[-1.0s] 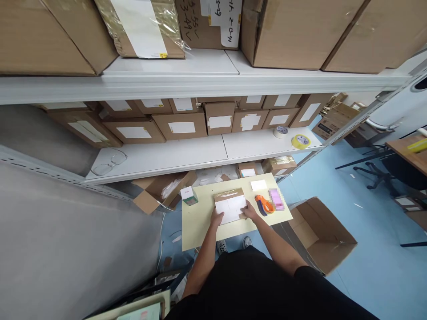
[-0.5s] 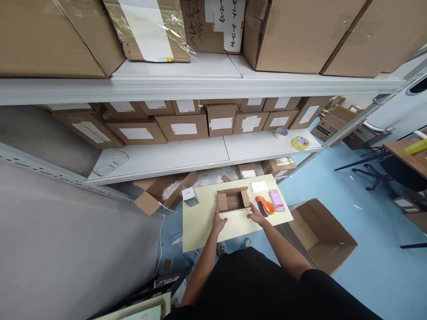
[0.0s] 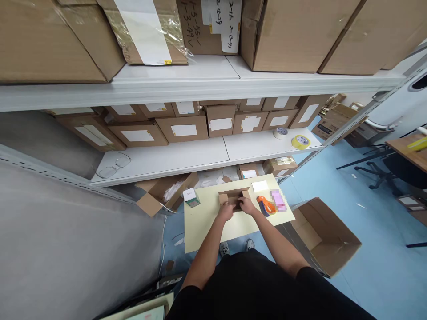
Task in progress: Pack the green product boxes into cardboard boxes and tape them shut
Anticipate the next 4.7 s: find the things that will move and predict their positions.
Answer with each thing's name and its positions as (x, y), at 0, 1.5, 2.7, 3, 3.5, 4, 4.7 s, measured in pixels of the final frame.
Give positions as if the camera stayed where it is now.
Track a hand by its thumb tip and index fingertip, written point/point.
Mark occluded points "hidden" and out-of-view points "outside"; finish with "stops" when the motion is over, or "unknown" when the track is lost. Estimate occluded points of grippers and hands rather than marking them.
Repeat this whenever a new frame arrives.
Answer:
small cardboard box: (234, 200) (237, 231) outside outside outside outside (238, 291)
small white packet: hidden hidden hidden hidden outside outside (238, 299)
left hand: (234, 207)/(237, 207) (241, 255)/(240, 251) outside outside outside outside outside/(244, 313)
right hand: (239, 204)/(234, 200) (234, 215)/(230, 216) outside outside outside outside (240, 279)/(227, 267)

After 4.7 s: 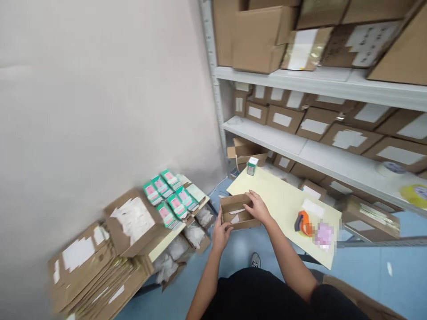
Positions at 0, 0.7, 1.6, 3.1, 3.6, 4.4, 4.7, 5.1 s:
small cardboard box: (239, 212) (274, 188) (272, 183) (273, 181) (275, 185) (205, 216) (160, 248) (145, 260)
green product box: (252, 166) (252, 166) (247, 162) (270, 186) (271, 191) (208, 218) (167, 248) (154, 257)
small white packet: (236, 215) (270, 187) (265, 180) hidden hidden hidden hidden hidden
left hand: (231, 228)/(232, 225) (261, 193)/(264, 193) (245, 160)/(246, 154) (259, 187)/(262, 187) (263, 195)/(266, 196) (203, 232)/(206, 229) (160, 266)/(165, 262) (140, 281)/(145, 276)
right hand: (245, 205)/(244, 193) (283, 186)/(286, 179) (245, 165)/(247, 160) (280, 186)/(286, 181) (286, 188)/(289, 179) (210, 206)/(205, 198) (157, 234)/(150, 225) (141, 233)/(136, 226)

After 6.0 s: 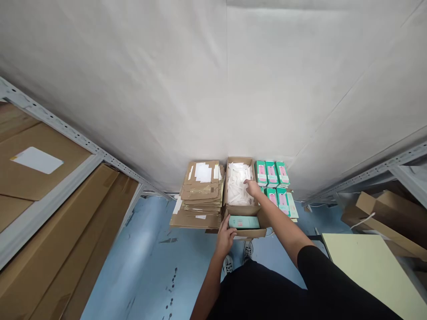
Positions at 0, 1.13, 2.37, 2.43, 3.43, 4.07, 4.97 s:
small cardboard box: (244, 221) (337, 264) outside outside outside (425, 314) outside
green product box: (244, 222) (325, 259) (423, 310) (426, 309) (426, 309) hidden hidden
small white packet: (245, 187) (314, 249) (409, 302) (409, 301) hidden hidden hidden
left hand: (233, 233)/(237, 232) (303, 258)/(303, 258) (384, 277)/(383, 261) (386, 275)/(384, 261) (397, 283)/(412, 277) (390, 285)/(397, 289) (390, 297)/(395, 297)
right hand: (249, 190)/(244, 184) (351, 264)/(355, 247) outside outside outside outside unknown

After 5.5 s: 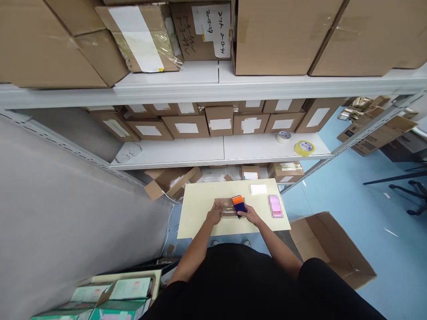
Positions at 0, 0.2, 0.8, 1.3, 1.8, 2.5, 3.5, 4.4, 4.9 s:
orange and blue tape dispenser: (239, 205) (241, 211) (242, 215) (238, 208) (233, 206) (232, 203) (235, 206) (230, 204) (229, 204)
left hand: (222, 214)/(224, 205) (222, 204)/(224, 201) (240, 207)/(239, 208) (239, 204)/(239, 203) (232, 192)/(232, 197) (227, 191)/(230, 195) (202, 198)/(204, 199) (214, 205)/(215, 209) (217, 203)/(219, 204)
right hand: (238, 213)/(238, 209) (239, 219)/(240, 214) (241, 224)/(240, 217) (238, 213)/(239, 211) (236, 209)/(235, 209) (233, 210)/(236, 205) (236, 204)/(241, 207) (232, 204)/(239, 205) (231, 204)/(238, 205)

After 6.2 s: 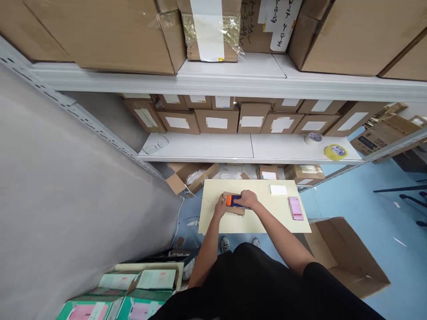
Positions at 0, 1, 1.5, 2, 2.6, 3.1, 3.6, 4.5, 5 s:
small cardboard box: hidden (232, 202) (230, 204) (243, 207) (258, 211) (239, 206) (239, 204) (239, 204) (245, 201)
orange and blue tape dispenser: (234, 201) (249, 206) (236, 203) (262, 212) (284, 220) (244, 203) (254, 204) (270, 206) (270, 206)
right hand: (233, 201)/(241, 200) (250, 207)/(257, 210) (236, 204)/(243, 204) (264, 213)/(271, 213) (287, 221)/(294, 223) (244, 205)/(252, 203) unknown

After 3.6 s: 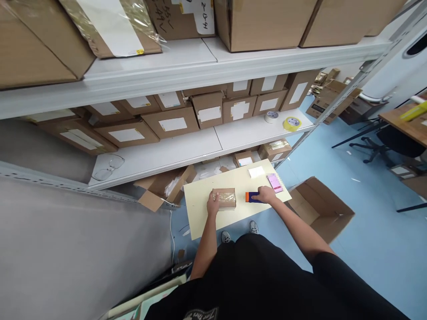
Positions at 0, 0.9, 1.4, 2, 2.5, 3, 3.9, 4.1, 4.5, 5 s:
small cardboard box: (224, 198) (224, 198) (228, 193) (229, 185) stops
orange and blue tape dispenser: (238, 193) (254, 189) stops
white label sheet: (256, 172) (256, 172) (256, 172) (256, 172) (256, 169) (256, 172) (263, 162) (270, 161) (267, 165) (268, 168)
left hand: (217, 193)/(213, 190) (216, 193)/(213, 191) (222, 195)/(216, 189) (228, 197)/(220, 193) (251, 172)/(247, 169) (252, 172)/(248, 170) (259, 158)/(255, 156) (266, 164)/(262, 166) (265, 161)/(261, 165) (266, 158)/(261, 156)

